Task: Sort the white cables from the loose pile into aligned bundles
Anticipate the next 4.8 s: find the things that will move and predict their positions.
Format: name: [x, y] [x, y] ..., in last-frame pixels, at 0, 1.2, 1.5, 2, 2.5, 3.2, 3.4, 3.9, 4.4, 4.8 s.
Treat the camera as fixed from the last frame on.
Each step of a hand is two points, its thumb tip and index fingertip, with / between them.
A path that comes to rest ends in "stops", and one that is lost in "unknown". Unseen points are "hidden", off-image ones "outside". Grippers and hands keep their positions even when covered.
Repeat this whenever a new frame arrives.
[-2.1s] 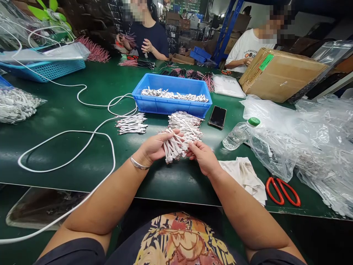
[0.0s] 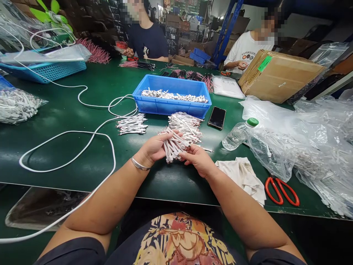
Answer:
bundle of short white cables: [175, 146] [175, 145] [176, 146] [176, 145] [175, 145] [177, 147] [177, 147] [173, 146] [174, 170] [175, 171]
left hand: [174, 135]/[178, 131] [174, 133]/[178, 130] [174, 134]/[178, 130] [174, 132]/[178, 129] [174, 133]/[178, 130] [176, 135]/[181, 131] [176, 135]/[181, 131] [173, 134]/[177, 130] [180, 159]/[186, 157] [180, 163]/[185, 159]
right hand: [180, 153]/[180, 150] [177, 155]/[176, 150] [180, 148]/[179, 149] [172, 158]/[171, 158] [175, 154]/[172, 159] [174, 158]/[173, 157] [173, 160]/[172, 159] [171, 171]/[175, 185] [173, 243]/[170, 249] [185, 215]/[173, 228]

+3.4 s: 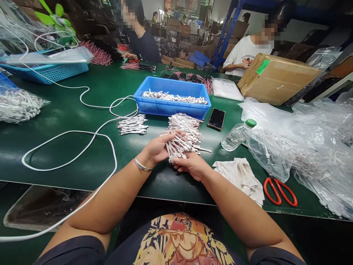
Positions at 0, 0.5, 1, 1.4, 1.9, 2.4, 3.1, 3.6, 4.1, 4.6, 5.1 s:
bundle of short white cables: [176, 146] [173, 146] [174, 169] [175, 171] [174, 186] [172, 195] [176, 199] stops
left hand: [176, 135]/[181, 131] [173, 134]/[177, 130] [180, 158]/[185, 156] [180, 162]/[185, 159] [183, 234]/[198, 200] [152, 216]/[155, 219] [173, 205]/[172, 224] [172, 205]/[171, 222] [174, 207]/[172, 223] [174, 207]/[172, 226] [175, 205]/[173, 229]
right hand: [173, 159]/[172, 158] [171, 170]/[175, 184] [173, 240]/[170, 247] [184, 213]/[173, 227] [181, 210]/[166, 208] [173, 206]/[160, 212] [170, 216]/[163, 224] [175, 209]/[165, 223] [176, 211]/[166, 223] [177, 210]/[167, 225] [180, 207]/[167, 227]

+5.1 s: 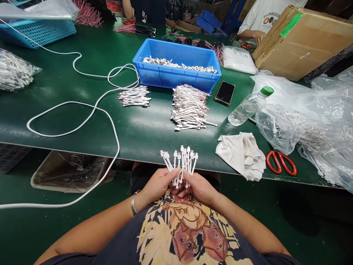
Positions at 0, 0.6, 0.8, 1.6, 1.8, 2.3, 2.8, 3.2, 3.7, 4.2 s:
left hand: [180, 168]/[178, 187] [175, 170]/[176, 179] [175, 169]/[176, 180] [181, 172]/[184, 179] [182, 173]/[184, 178] [185, 168]/[184, 182] [185, 169]/[185, 182] [184, 169]/[187, 183] [187, 171]/[192, 179] [188, 172]/[192, 177]
right hand: [184, 170]/[172, 186] [181, 173]/[171, 183] [181, 173]/[171, 183] [187, 171]/[175, 181] [186, 171]/[174, 182] [186, 172]/[174, 184] [188, 172]/[177, 184] [192, 170]/[178, 183] [198, 169]/[186, 177] [191, 176]/[189, 181]

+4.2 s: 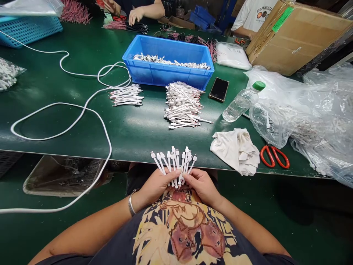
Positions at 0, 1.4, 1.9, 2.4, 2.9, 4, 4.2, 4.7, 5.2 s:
left hand: [182, 170]/[186, 175] [182, 170]/[188, 168] [181, 170]/[187, 168] [180, 169]/[185, 174] [179, 170]/[184, 176] [181, 172]/[185, 176] [181, 172]/[185, 177] [181, 173]/[185, 179] [183, 173]/[188, 179]

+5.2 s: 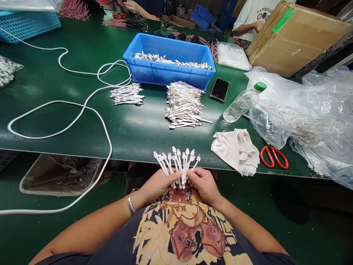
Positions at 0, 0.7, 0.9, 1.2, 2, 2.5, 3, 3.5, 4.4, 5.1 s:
bundle of short white cables: [178, 166] [177, 167] [175, 161] [150, 129] [123, 106] [126, 102] [122, 102] stops
bundle of short white cables: hidden hidden hidden hidden hidden hidden hidden [182, 116] [183, 113] [175, 107]
left hand: [184, 173]/[189, 178] [183, 180]/[187, 193] [179, 173]/[182, 185] [152, 139]/[156, 145] [119, 116]/[113, 99] [129, 107]/[120, 95] [179, 112]/[181, 113] [176, 112]/[178, 111] [181, 109]/[184, 107] [173, 93]/[174, 101]
right hand: [188, 172]/[188, 180] [186, 170]/[187, 186] [185, 172]/[181, 181] [197, 166]/[190, 162] [197, 160]/[193, 155] [197, 159]/[194, 155] [198, 160]/[195, 155] [199, 160]/[195, 156] [179, 119]/[183, 98] [182, 112]/[183, 99]

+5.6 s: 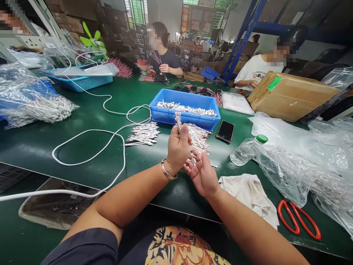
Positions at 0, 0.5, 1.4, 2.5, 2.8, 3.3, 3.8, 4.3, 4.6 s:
bundle of short white cables: [184, 138] [203, 157] [171, 160] [187, 160] [186, 162] [184, 162] [184, 160] [185, 159] [188, 159]
left hand: [187, 127]/[189, 135] [217, 155]/[207, 161] [180, 154]/[179, 164] [190, 155]/[196, 154] [190, 153]/[193, 154] [189, 154]/[187, 150] [185, 153]/[185, 153] [185, 146]/[182, 149] [187, 148]/[187, 142]
right hand: [206, 152]/[191, 145] [203, 152]/[187, 153] [181, 169]/[178, 163] [182, 162]/[177, 169] [181, 165]/[178, 170] [179, 168]/[178, 173] [178, 169]/[179, 173] [178, 169]/[179, 173] [182, 164]/[180, 168]

